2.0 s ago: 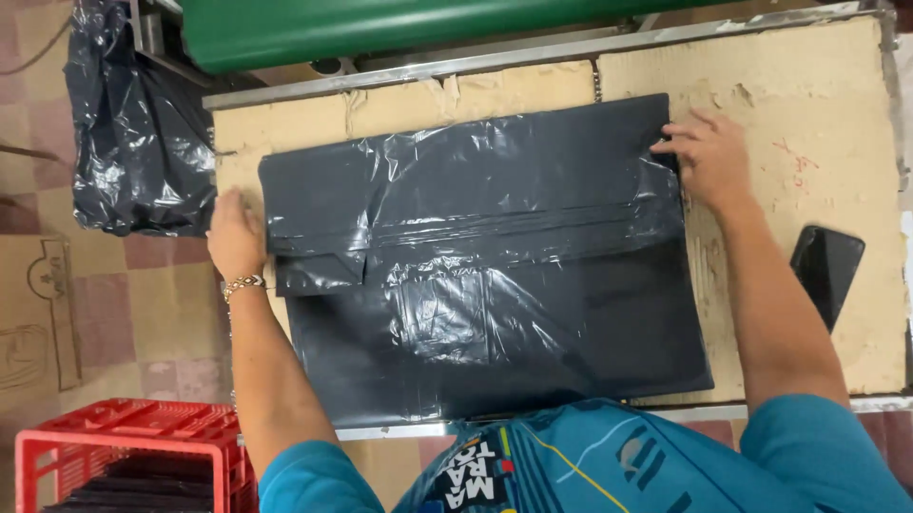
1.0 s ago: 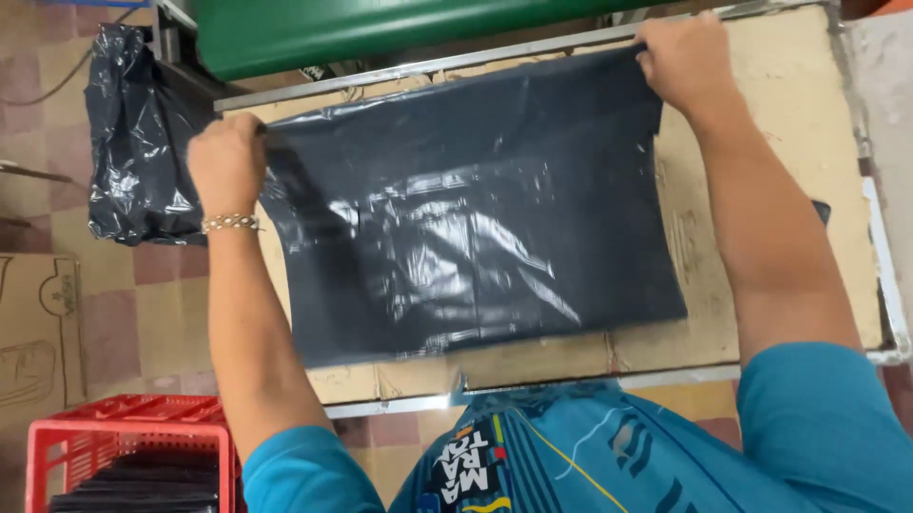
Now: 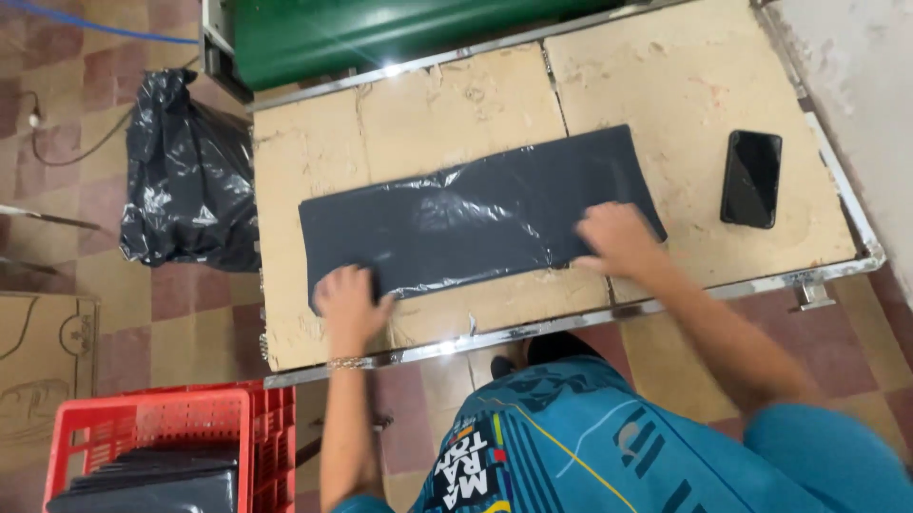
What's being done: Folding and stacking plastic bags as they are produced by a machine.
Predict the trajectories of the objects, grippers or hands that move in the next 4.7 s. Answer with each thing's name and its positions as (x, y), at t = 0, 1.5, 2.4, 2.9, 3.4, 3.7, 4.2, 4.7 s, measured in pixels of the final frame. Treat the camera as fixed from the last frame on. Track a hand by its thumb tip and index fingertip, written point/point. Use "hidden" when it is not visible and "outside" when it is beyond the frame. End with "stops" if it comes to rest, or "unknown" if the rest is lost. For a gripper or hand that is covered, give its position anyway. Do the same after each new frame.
black plastic bag bundle: (478, 218) (474, 205) (542, 252) (582, 208) (573, 210) (577, 234) (330, 424) outside
left hand: (390, 298)/(369, 276) (408, 294)/(380, 249) (488, 219)/(498, 253) (480, 227)/(476, 241) (537, 173)/(511, 147) (555, 212)/(547, 192) (293, 480)/(279, 488) outside
right hand: (572, 257)/(583, 232) (528, 219)/(535, 181) (520, 317)/(520, 333) (581, 290)/(576, 286) (617, 268)/(620, 257) (605, 233)/(623, 204) (412, 349)/(401, 326) outside

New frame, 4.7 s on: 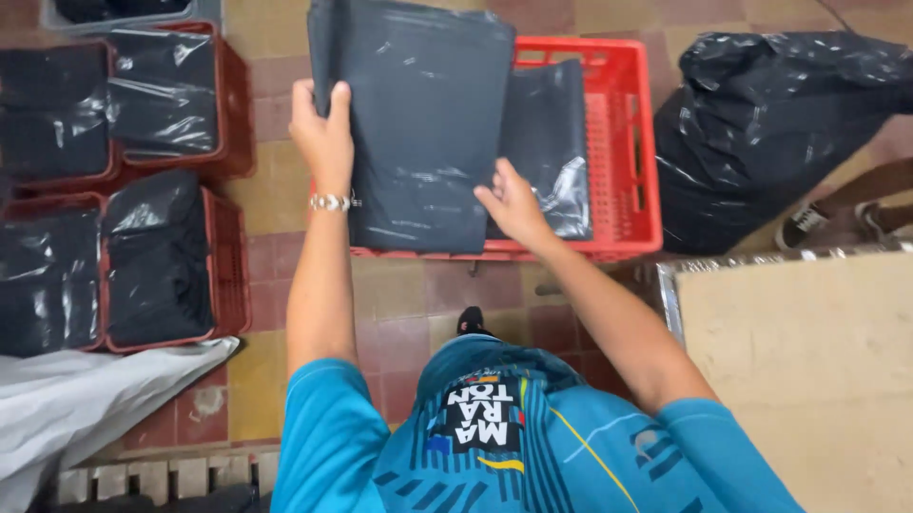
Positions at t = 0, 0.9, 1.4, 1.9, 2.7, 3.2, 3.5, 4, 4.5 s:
black plastic bag bundle: (417, 125) (382, 118) (414, 138) (499, 121) hidden hidden hidden hidden hidden
left hand: (338, 88)/(329, 97) (425, 81)/(366, 67) (435, 90)/(371, 65) unknown
right hand: (479, 188)/(500, 186) (392, 263)/(374, 218) (423, 282)/(407, 238) (661, 404)/(672, 387) outside outside outside outside outside

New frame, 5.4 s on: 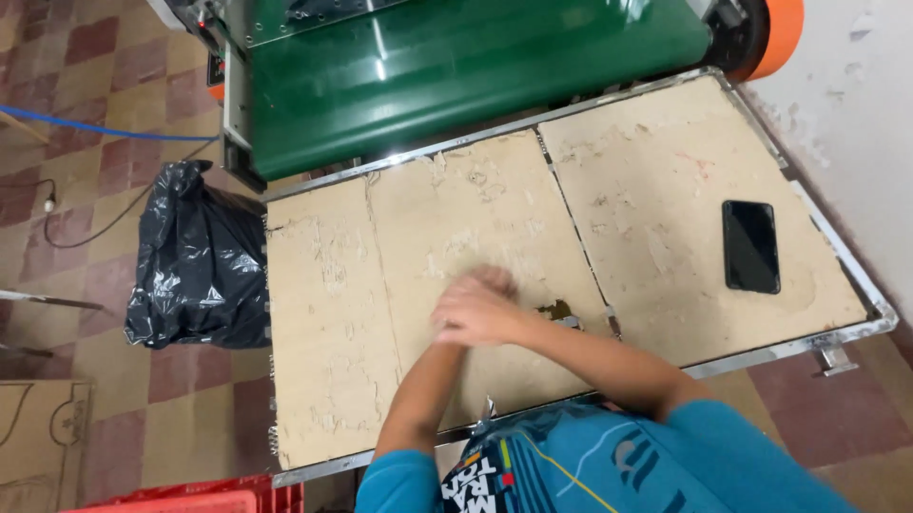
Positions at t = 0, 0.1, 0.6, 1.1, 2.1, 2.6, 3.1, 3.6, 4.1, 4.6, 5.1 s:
black plastic bag bundle: (342, 7) (342, 7) (342, 7) (342, 7) (439, 89) (526, 306) outside (479, 253) (442, 232) (452, 242) (458, 224)
left hand: (459, 320)/(467, 296) (495, 302)/(501, 287) (528, 275)/(513, 282) (434, 186)/(433, 193) (409, 197)/(412, 200) (391, 421)/(409, 418) unknown
right hand: (440, 327)/(450, 314) (404, 363)/(430, 359) (405, 347)/(429, 350) (612, 270)/(636, 242) (621, 266)/(638, 245) (633, 291)/(659, 265) outside (660, 182)/(657, 175) (639, 282)/(653, 253) (659, 330)/(680, 305) (517, 300)/(518, 261)

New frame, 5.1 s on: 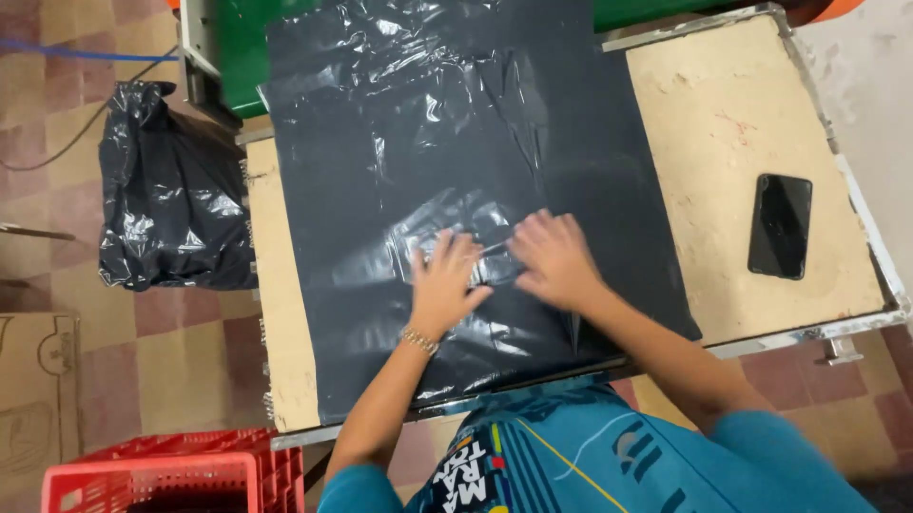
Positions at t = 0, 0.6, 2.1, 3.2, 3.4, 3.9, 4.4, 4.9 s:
black plastic bag bundle: (471, 207) (476, 162) (472, 121) (499, 207) (507, 195) (503, 204) (513, 262) (503, 259)
left hand: (481, 284)/(464, 243) (310, 101)/(286, 92) (460, 157)/(456, 118) (390, 155)/(370, 128) (407, 182)/(386, 149) (298, 150)/(297, 149) (315, 288)/(311, 280) (360, 314)/(364, 281)
right hand: (522, 273)/(526, 231) (573, 15)/outside (565, 31)/(591, 17) (519, 138)/(517, 103) (532, 159)/(529, 116) (600, 92)/(601, 85) (676, 214)/(671, 213) (625, 265)/(604, 220)

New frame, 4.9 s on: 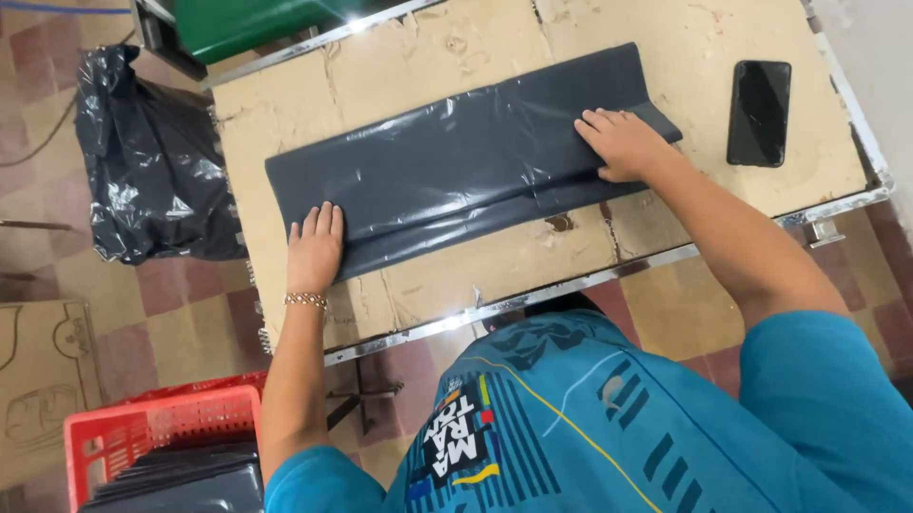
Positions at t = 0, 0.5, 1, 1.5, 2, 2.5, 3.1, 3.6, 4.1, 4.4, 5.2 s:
black plastic bag bundle: (468, 164) (479, 169) (483, 172) (480, 164) (485, 167) (479, 177) (529, 203) (575, 166) (580, 158) (587, 154) (587, 168)
left hand: (336, 246)/(337, 211) (314, 249)/(313, 251) (390, 276)/(363, 236) (358, 248)/(314, 235) (452, 190)/(416, 140) (387, 285)/(376, 248) (448, 193)/(466, 228) (481, 175)/(468, 186) (489, 164)/(489, 139) (517, 111)/(511, 97) (559, 126)/(543, 112)
right hand: (602, 171)/(577, 125) (621, 142)/(626, 149) (556, 226)/(563, 189) (564, 190)/(595, 141) (484, 162)/(498, 107) (488, 214)/(487, 165) (511, 266)/(516, 281) (633, 197)/(612, 216) (641, 107)/(650, 98) (637, 140)/(635, 141) (615, 123)/(612, 102)

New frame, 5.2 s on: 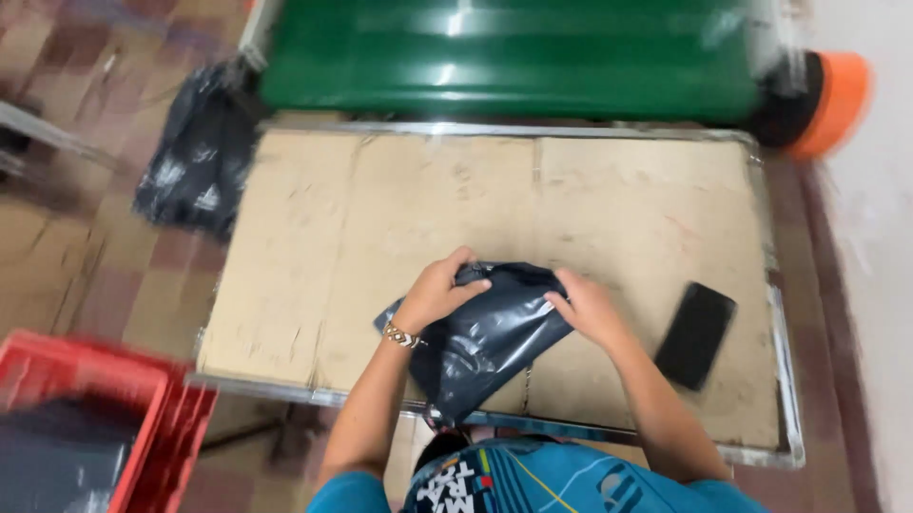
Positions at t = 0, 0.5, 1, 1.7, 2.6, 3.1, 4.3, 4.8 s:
black plastic bag bundle: (482, 331) (137, 489) outside outside outside outside hidden hidden
left hand: (480, 284)/(474, 267) (93, 492)/(82, 475) outside outside outside outside (354, 274)/(347, 276) (350, 271)/(344, 274)
right hand: (547, 295)/(554, 276) (315, 357)/(325, 314) (75, 483)/(77, 458) outside outside (293, 364)/(292, 357) (544, 302)/(560, 287) (540, 305)/(559, 286)

